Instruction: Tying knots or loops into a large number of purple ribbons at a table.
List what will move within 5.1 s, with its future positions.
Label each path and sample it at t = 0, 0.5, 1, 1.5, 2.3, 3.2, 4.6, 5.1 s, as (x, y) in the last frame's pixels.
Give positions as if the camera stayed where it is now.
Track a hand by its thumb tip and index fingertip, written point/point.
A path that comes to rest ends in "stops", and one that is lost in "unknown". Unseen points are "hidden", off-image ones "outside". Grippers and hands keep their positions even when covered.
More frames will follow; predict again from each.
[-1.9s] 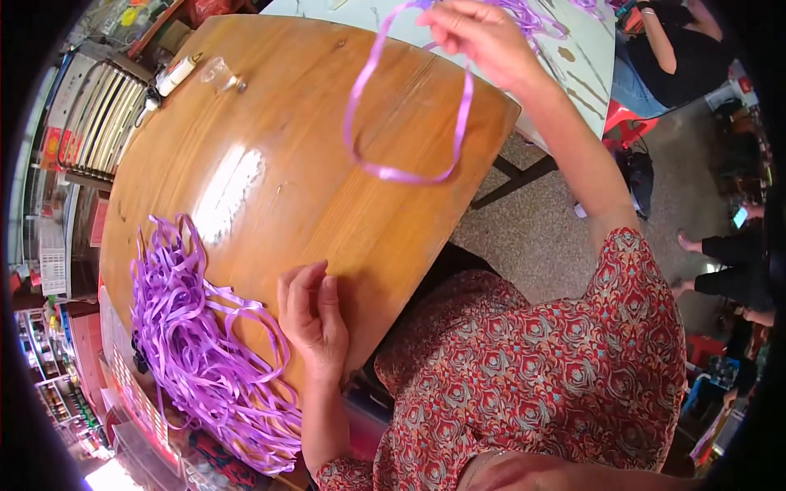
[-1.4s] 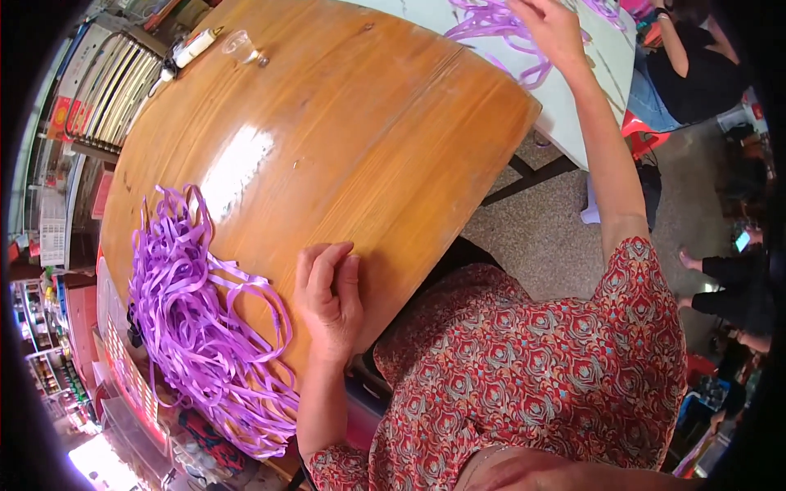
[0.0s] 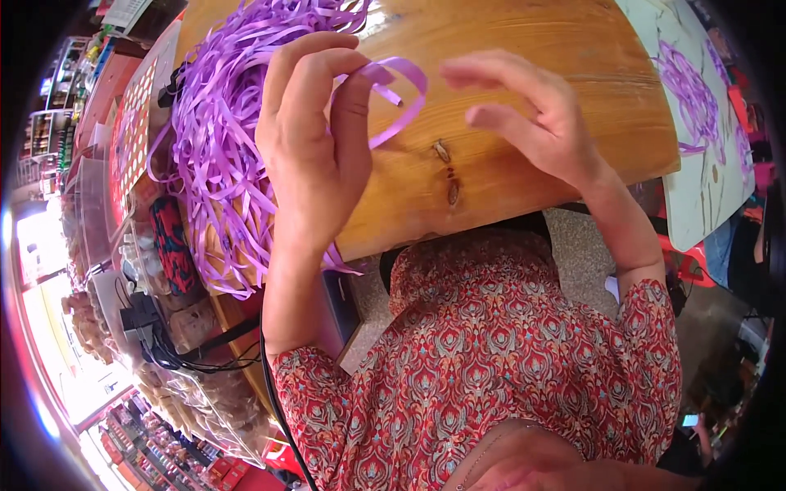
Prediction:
purple ribbon: (395, 92) (475, 90) (485, 104) (487, 123) (496, 128) (526, 95) (534, 103) (546, 91)
left hand: (360, 72)/(360, 61) (386, 79)/(384, 38) (446, 118)/(470, 70) (454, 110)/(470, 87) (474, 115)/(499, 103) (477, 102)/(495, 112) (437, 108)/(434, 99) (398, 85)/(396, 86)
right hand: (471, 121)/(457, 77) (490, 83)/(452, 77) (505, 67)/(454, 55) (487, 75)/(440, 65) (511, 60)/(479, 49) (576, 152)/(578, 60) (576, 82)/(555, 98) (613, 75)/(598, 84)

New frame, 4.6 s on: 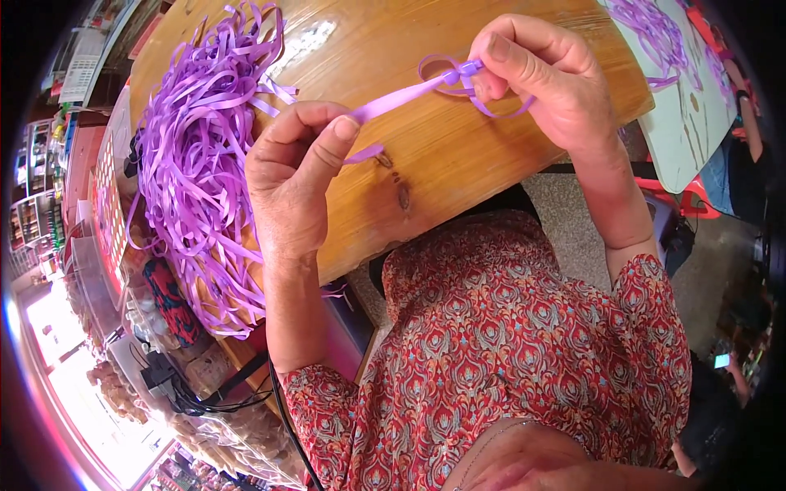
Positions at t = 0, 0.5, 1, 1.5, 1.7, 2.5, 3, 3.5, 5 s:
purple ribbon: (448, 83) (459, 65) (432, 92) (452, 56) (445, 80) (367, 119) (402, 77) (397, 82) (397, 87)
left hand: (347, 123)/(345, 113) (308, 109)/(310, 109) (398, 105)/(385, 57) (288, 104)/(287, 99) (283, 112)/(264, 88) (492, 88)/(479, 54) (460, 87)/(462, 90) (450, 81)/(453, 77) (451, 89)/(455, 86)
right hand: (487, 44)/(472, 69) (531, 21)/(517, 38) (494, 52)/(479, 56) (557, 50)/(542, 46) (541, 55)/(524, 51) (502, 86)/(485, 72) (508, 105)/(500, 83) (506, 111)/(502, 99) (481, 97)/(461, 73)

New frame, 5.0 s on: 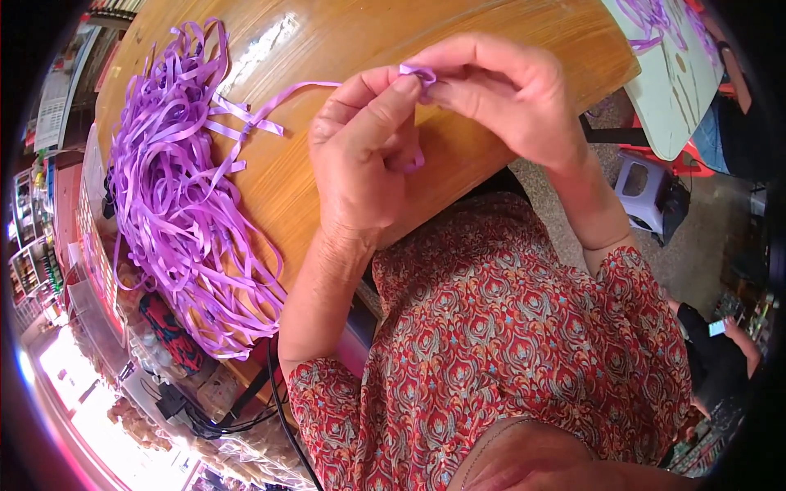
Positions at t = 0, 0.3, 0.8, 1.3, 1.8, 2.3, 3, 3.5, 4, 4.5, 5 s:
purple ribbon: (344, 91) (340, 92) (336, 92) (355, 89) (328, 88) (339, 80) (339, 82) (348, 83) (355, 85) stops
left hand: (406, 83)/(411, 77) (396, 73)/(405, 75) (401, 79)/(404, 81) (399, 70)/(393, 68) (385, 77)/(385, 69) (400, 81)/(400, 73) (392, 79)/(403, 78) (410, 89)/(412, 85) (422, 94)/(421, 85) (416, 95)/(414, 88) (420, 97)/(414, 91)
right hand: (442, 86)/(415, 62) (445, 71)/(429, 50) (446, 63)/(430, 50) (436, 82)/(433, 66) (417, 50)/(405, 40) (438, 77)/(433, 63) (437, 85)/(440, 68) (448, 92)/(448, 79) (456, 72)/(451, 57) (489, 67)/(482, 65) (470, 94)/(459, 50)

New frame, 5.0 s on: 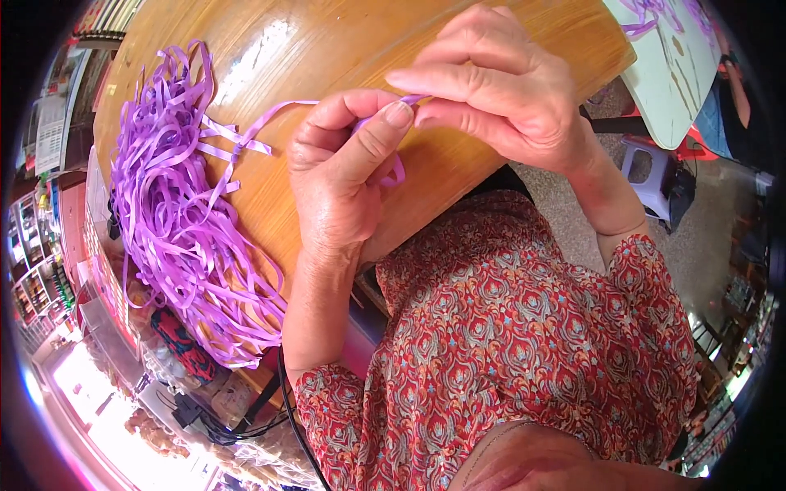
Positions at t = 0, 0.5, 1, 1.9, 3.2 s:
left hand: (399, 111)/(394, 104) (406, 105)/(409, 109) (377, 104)/(373, 101) (389, 106)/(382, 103) (366, 99)/(364, 101)
right hand: (446, 107)/(428, 64) (457, 96)/(455, 77) (465, 104)/(451, 47) (436, 106)/(435, 86) (476, 106)/(465, 79)

